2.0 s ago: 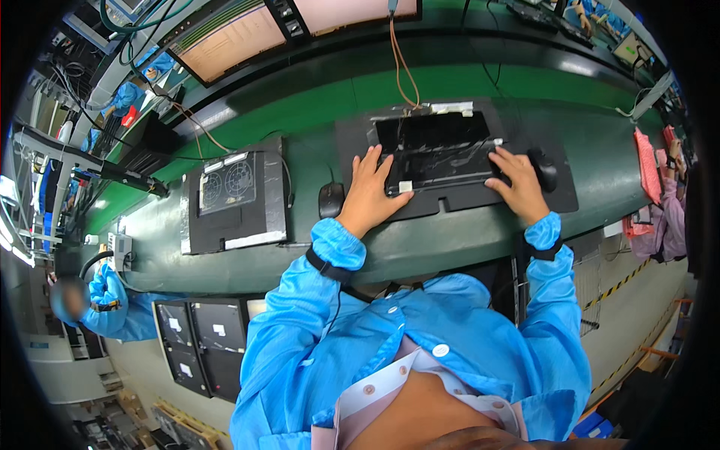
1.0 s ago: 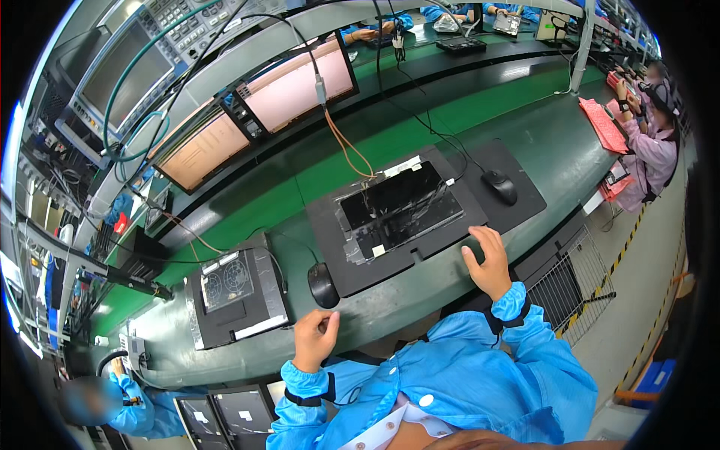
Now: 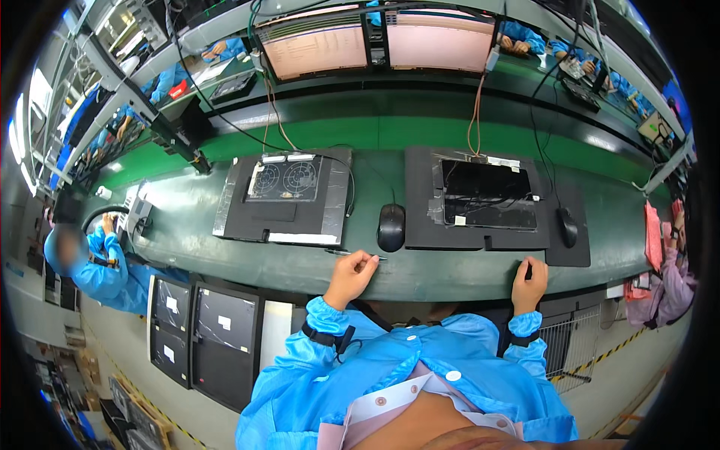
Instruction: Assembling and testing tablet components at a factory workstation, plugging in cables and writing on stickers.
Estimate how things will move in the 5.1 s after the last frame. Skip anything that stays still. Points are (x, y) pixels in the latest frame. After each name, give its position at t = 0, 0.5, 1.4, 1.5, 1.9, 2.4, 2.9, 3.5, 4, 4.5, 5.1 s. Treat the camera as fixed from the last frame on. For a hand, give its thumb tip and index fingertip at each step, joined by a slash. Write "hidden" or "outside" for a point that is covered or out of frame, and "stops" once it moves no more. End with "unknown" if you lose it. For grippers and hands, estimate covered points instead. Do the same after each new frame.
left hand: (375, 258)/(370, 265) (434, 388)/(452, 371) (427, 374)/(420, 350) (421, 291)/(396, 291) (377, 269)/(365, 277) (367, 256)/(361, 272) (360, 254)/(357, 273) (355, 248)/(356, 270) (359, 248)/(358, 269) stops

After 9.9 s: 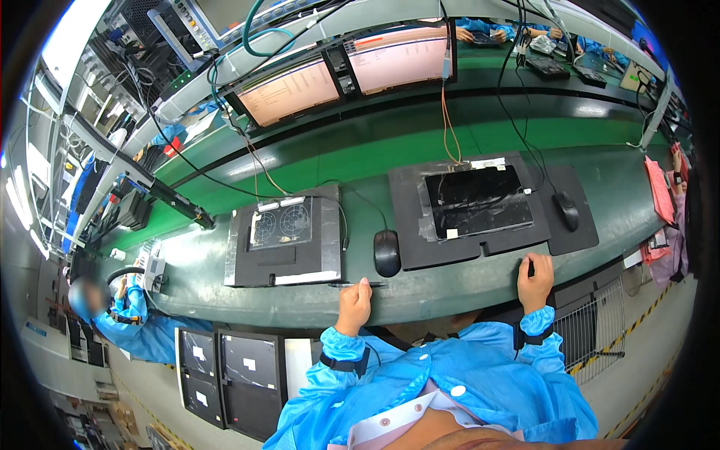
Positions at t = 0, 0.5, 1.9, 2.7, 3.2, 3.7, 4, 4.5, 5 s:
left hand: (363, 279)/(364, 300) (363, 279)/(365, 298) (363, 280)/(365, 299) (362, 278)/(363, 299) (361, 278)/(362, 298) (374, 286)/(371, 298) (375, 288)/(371, 300) (390, 291)/(381, 301) (398, 288)/(389, 298)

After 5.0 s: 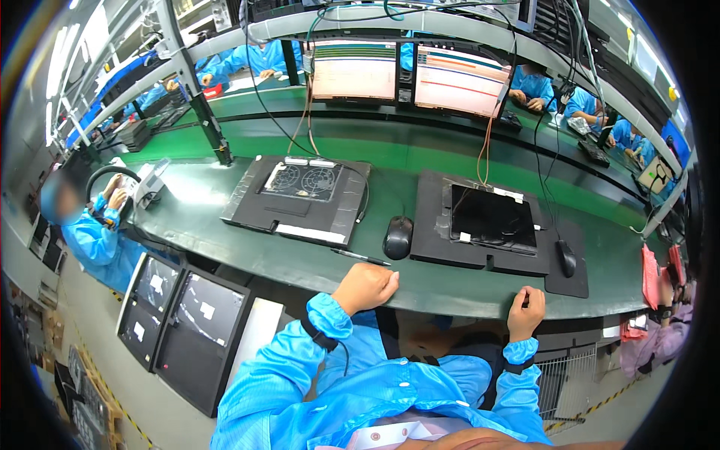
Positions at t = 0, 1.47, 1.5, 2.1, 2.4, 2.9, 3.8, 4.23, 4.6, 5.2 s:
black tablet screen with white tabs: (494, 218) (494, 218) (494, 218) (496, 225) (495, 239) (445, 259) (581, 357) (574, 350) hidden hidden
black cable with white-tagged plug: (537, 227) (537, 227) (537, 227) (534, 231) (534, 264) (521, 270) (496, 280) stops
left hand: (396, 276)/(384, 285) (461, 277)/(466, 290) (471, 273)/(477, 283) (481, 234)/(493, 240) (476, 244)/(482, 243) (428, 265)/(441, 249) (400, 288)/(405, 283) (380, 261)/(384, 247) (325, 242)/(314, 218) (335, 250)/(325, 221)
right hand: (524, 291)/(523, 291) (541, 241)/(542, 228) (539, 238)/(540, 225) (536, 237)/(537, 235) (537, 270)/(537, 264) (520, 319)/(522, 279) (587, 378)/(585, 373) (575, 350)/(573, 351) (571, 321)/(573, 317) (518, 266)/(527, 249)

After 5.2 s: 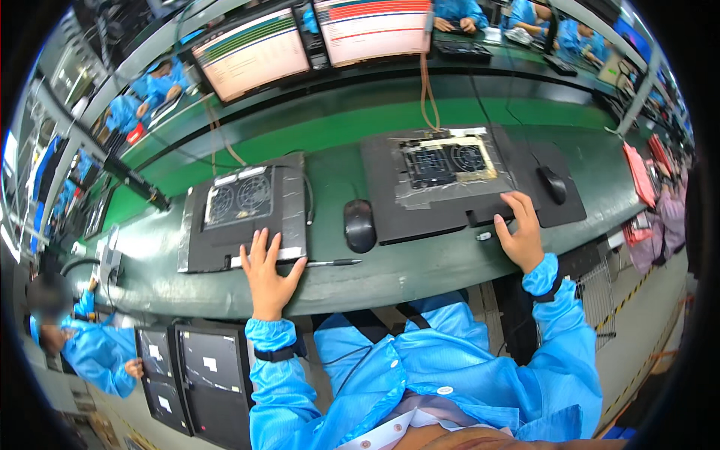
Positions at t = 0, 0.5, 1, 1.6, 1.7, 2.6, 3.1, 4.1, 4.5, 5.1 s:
left hand: (301, 261)/(278, 236) (291, 264)/(275, 242) (291, 263)/(275, 243) (291, 262)/(275, 241) (291, 261)/(275, 240) (300, 257)/(281, 235) (299, 262)/(279, 241) (286, 281)/(261, 240) (397, 288)/(378, 258) (471, 287)/(467, 292)
right hand: (505, 214)/(511, 193) (542, 185)/(552, 163) (544, 185)/(552, 167) (544, 189)/(548, 173) (545, 190)/(549, 174) (345, 227)/(350, 195) (344, 229)/(352, 209) (333, 228)/(338, 210) (353, 187)/(351, 180) (387, 156)/(390, 150)

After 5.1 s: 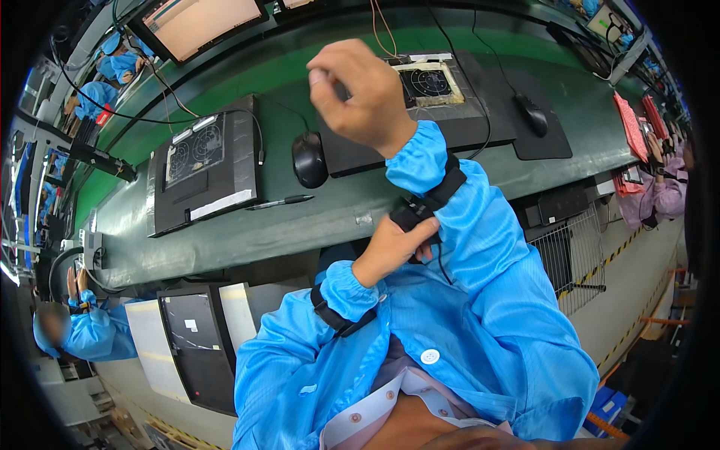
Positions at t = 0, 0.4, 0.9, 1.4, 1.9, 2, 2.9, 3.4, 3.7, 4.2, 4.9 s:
left hand: (436, 218)/(434, 225) (427, 226)/(419, 201) (451, 233)/(435, 221) (432, 226)/(422, 220) (293, 165)/(300, 184) (280, 164)/(288, 184) (284, 110)/(284, 125) (220, 127)/(231, 143) (279, 204)/(274, 216) (246, 204)/(254, 221) (263, 190)/(267, 208)
right hand: (316, 76)/(317, 69) (361, 26)/(350, 31) (300, 121)/(317, 118) (353, 77)/(347, 100) (388, 185)/(392, 184) (380, 199)/(384, 193) (310, 315)/(306, 279) (310, 296)/(311, 267) (388, 195)/(391, 184) (444, 101)/(444, 105) (438, 120)/(440, 120)

